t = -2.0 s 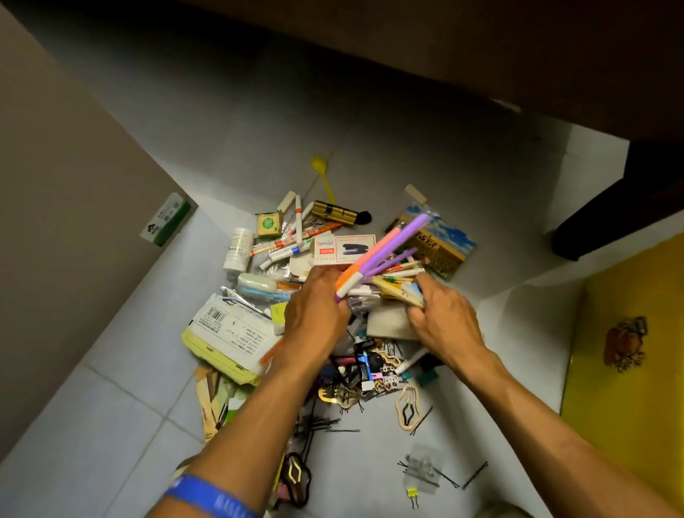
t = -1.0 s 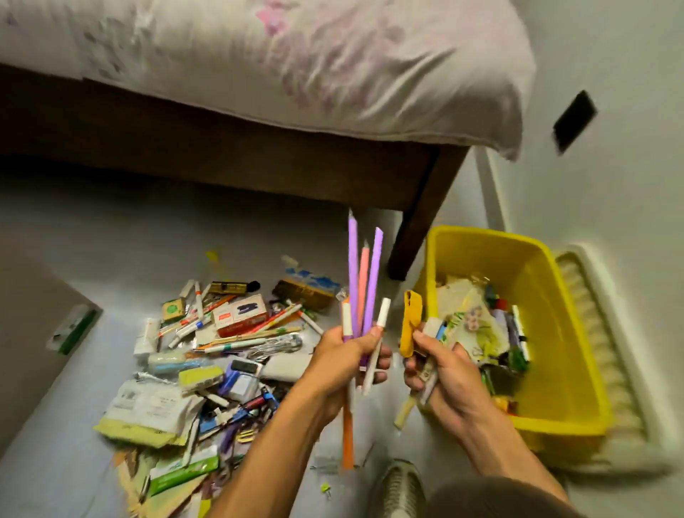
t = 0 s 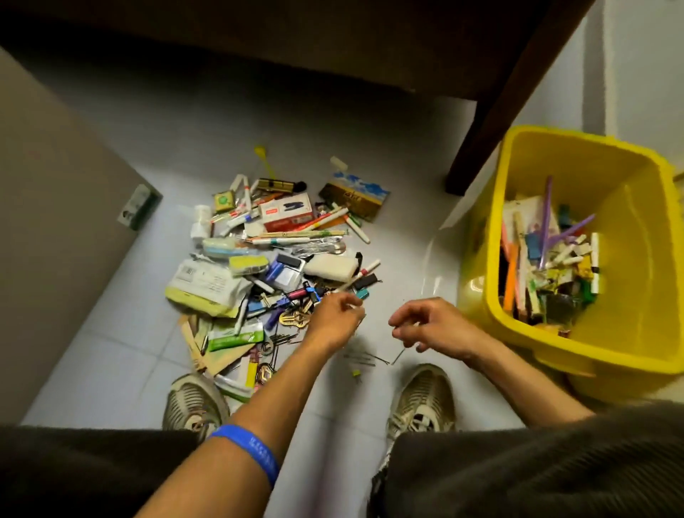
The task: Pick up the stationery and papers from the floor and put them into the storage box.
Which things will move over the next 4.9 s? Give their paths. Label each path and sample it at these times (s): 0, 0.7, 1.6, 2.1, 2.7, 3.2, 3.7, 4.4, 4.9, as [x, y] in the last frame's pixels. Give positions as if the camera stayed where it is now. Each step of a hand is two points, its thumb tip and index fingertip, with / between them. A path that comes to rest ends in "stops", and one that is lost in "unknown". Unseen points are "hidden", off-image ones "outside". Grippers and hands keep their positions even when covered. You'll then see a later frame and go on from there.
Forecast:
cream rectangular pad: [330, 267] [330, 267] [327, 288] [354, 266] [566, 222] [590, 258] stops
handful of small colourful clips: [301, 296] [301, 296] [308, 298] [314, 272] [550, 215] hidden hidden hidden hidden
red and white stapler box: [286, 211] [286, 211] [286, 211] [286, 211] [286, 211] [286, 211] [286, 211] [286, 211] [299, 222]
left hand: [362, 308]/[364, 304] [329, 334]/[317, 311] [319, 308]/[311, 288] [313, 289]/[317, 270] [530, 222]/[558, 203] [453, 224]/[465, 220] [364, 245]/[373, 245] [315, 254]/[317, 243] [293, 234]/[283, 208]
right hand: [394, 333]/[390, 326] [351, 323]/[357, 298] [321, 300]/[320, 273] [330, 260]/[329, 260] [599, 200]/[577, 189] [544, 243]/[538, 228] [419, 296]/[433, 283] [344, 267]/[347, 244] [324, 239]/[326, 222]

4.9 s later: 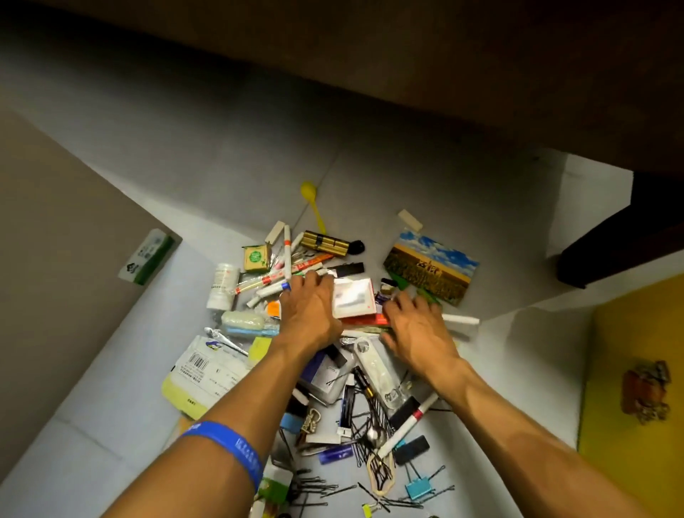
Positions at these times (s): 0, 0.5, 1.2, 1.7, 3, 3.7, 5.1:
red and white stapler box: [351, 299] [295, 258] outside outside stops
bunch of orange pens and pencils: [387, 319] [388, 297] outside outside stops
landscape postcard: [431, 268] [431, 268] [431, 268] [431, 268] [421, 279] [339, 307] [326, 327]
handful of small green and yellow stationery: hidden [417, 297] hidden hidden hidden [405, 272] [366, 290]
left hand: [342, 320]/[332, 279] [314, 269]/[282, 256] outside [451, 334]/[431, 304] [396, 291]/[399, 302] [333, 311]/[335, 305] [320, 330]/[323, 323]
right hand: [383, 330]/[387, 304] [403, 359]/[401, 358] outside [505, 364]/[497, 334] [458, 310]/[456, 302] [407, 269]/[411, 260] [374, 293]/[371, 282]

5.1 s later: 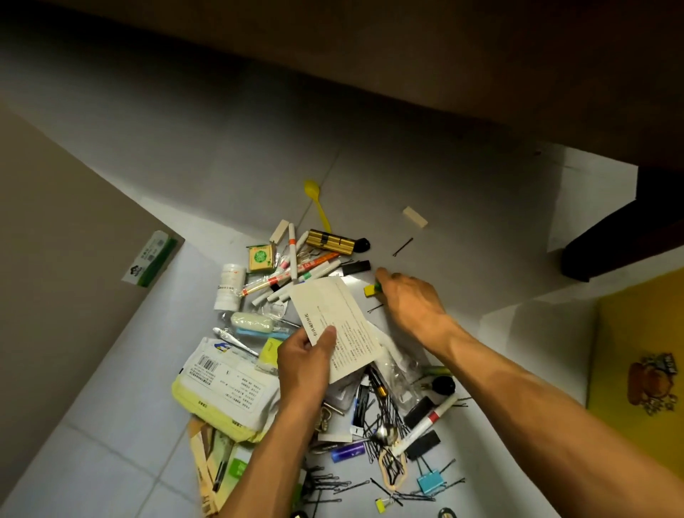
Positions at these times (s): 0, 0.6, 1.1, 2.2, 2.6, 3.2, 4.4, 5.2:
landscape postcard: [336, 326] [360, 354] [358, 367] outside stops
handful of small green and yellow stationery: [374, 288] [426, 365] [416, 440] outside hidden hidden hidden hidden
white marker with red band: [425, 424] [425, 424] [398, 437] outside stops
left hand: [330, 329]/[333, 322] [354, 358]/[357, 351] [353, 372]/[355, 365] outside outside outside outside outside
right hand: [382, 291]/[378, 280] [426, 372]/[436, 367] [432, 423]/[414, 401] outside outside outside/[443, 504] outside/[367, 517] outside

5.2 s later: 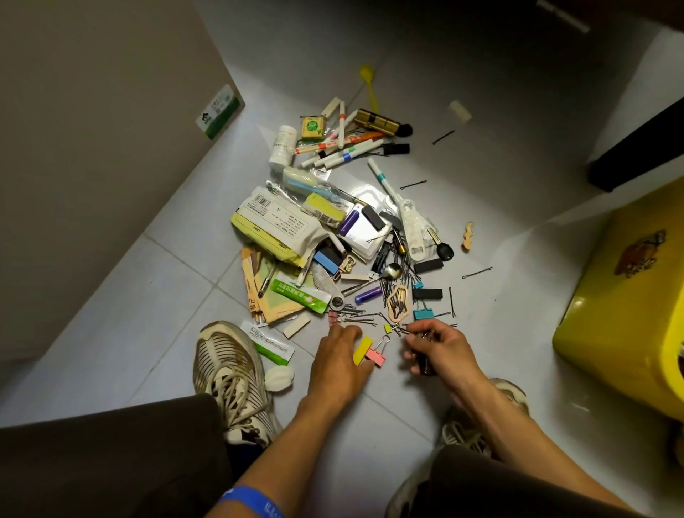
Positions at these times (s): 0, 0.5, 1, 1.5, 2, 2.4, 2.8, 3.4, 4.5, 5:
dark outlined hair clip: [424, 361] [428, 352] [432, 340] [436, 327] outside hidden hidden hidden hidden hidden
yellow and pink binder clips: [368, 352] [395, 348] [386, 325] [464, 285] hidden hidden hidden hidden hidden hidden
teal binder clip: [423, 314] [423, 314] [409, 311] [441, 301] outside hidden hidden hidden hidden hidden
small purple tube: [368, 295] [368, 295] [368, 295] [368, 295] [368, 295] [368, 295] [373, 293] hidden [408, 308] [392, 335]
green and white sachet: [267, 343] [267, 343] [267, 343] [267, 343] [267, 343] [267, 343] [267, 343] [267, 343] [267, 343] [254, 339]
left hand: [368, 352]/[363, 334] [386, 360]/[379, 339] [369, 336]/[362, 330] [410, 280]/[433, 289] outside [598, 262]/[613, 264] [374, 300]/[373, 288] [399, 257]/[381, 252] [416, 294]/[409, 287] [295, 372]/[296, 343]
right hand: [406, 339]/[407, 332] [416, 325]/[427, 322] [416, 314]/[410, 300] [462, 292]/[441, 283] outside outside/[680, 268] [422, 297]/[417, 280] [433, 274]/[432, 259] [394, 282]/[385, 285] [364, 312]/[369, 311]

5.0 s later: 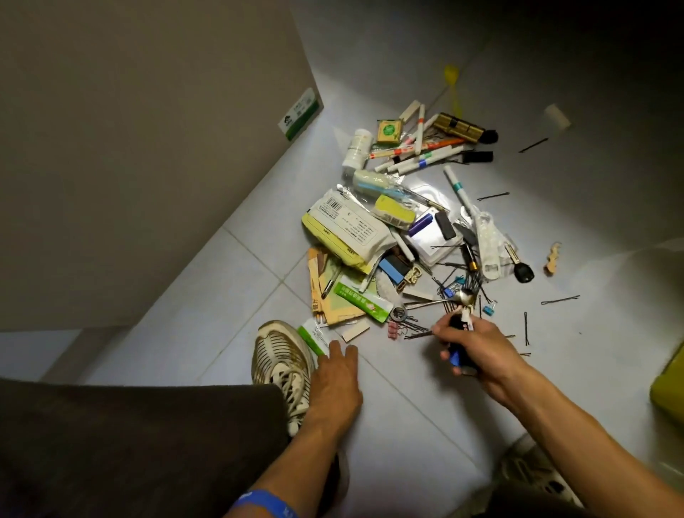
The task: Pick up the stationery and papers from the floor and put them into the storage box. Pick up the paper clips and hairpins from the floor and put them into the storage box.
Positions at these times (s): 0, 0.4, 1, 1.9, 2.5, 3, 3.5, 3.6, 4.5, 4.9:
green and white sachet: [314, 339] [337, 360] [342, 337] [349, 304] [437, 327] outside outside hidden hidden hidden
green sachet: [362, 300] [354, 297] [376, 281] [392, 295] [572, 282] outside outside hidden hidden hidden
tan and green paper envelopes: [336, 290] [336, 290] [336, 290] [361, 280] [503, 261] outside outside outside hidden hidden
white and yellow wipes pack: [347, 230] [347, 230] [347, 230] [347, 230] [347, 230] [347, 230] [347, 230] [347, 230] [350, 221] [409, 203]
left hand: [351, 377]/[353, 348] [329, 318]/[311, 310] [363, 347]/[351, 314] [361, 303]/[355, 297] [464, 328]/[452, 313] outside outside outside [372, 224]/[373, 243] [436, 231]/[431, 227]
right hand: [429, 329]/[435, 329] [359, 313]/[371, 292] [376, 300]/[392, 308] [382, 298]/[393, 299] [562, 301]/[581, 316] outside outside outside [452, 267]/[442, 270] [499, 214]/[506, 204]

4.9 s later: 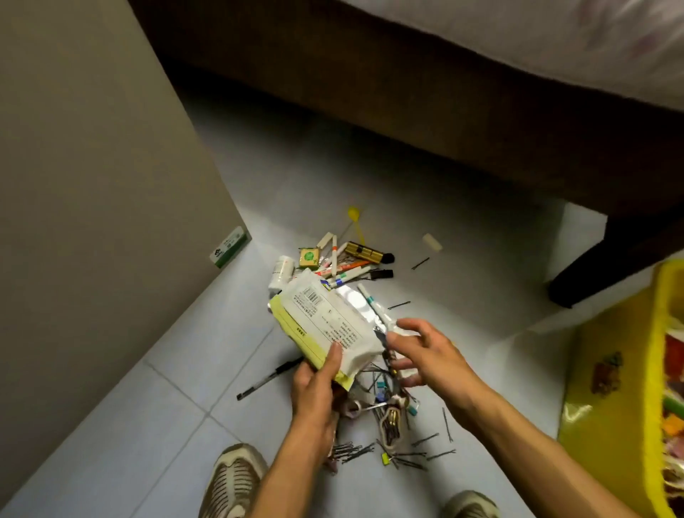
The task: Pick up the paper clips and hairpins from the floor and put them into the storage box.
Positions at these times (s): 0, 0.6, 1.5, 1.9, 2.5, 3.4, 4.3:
white and yellow wipes pack: [325, 326] outside hidden hidden hidden hidden outside
small yellow box: [320, 323] [320, 323] [320, 323] [324, 329] [350, 341] [343, 327] hidden
clear case with purple label: [354, 344] [354, 344] [354, 344] [352, 350] [366, 355] [387, 340] hidden
left hand: [349, 348]/[346, 344] [616, 397]/[615, 395] [330, 341]/[331, 307] [332, 336]/[318, 316] [356, 347]/[341, 336] [371, 332]/[361, 319] [673, 381]/[650, 366]
right hand: [391, 333]/[397, 322] outside [367, 350]/[359, 341] [350, 349]/[367, 333] [380, 340]/[382, 344] [412, 338]/[411, 341] outside

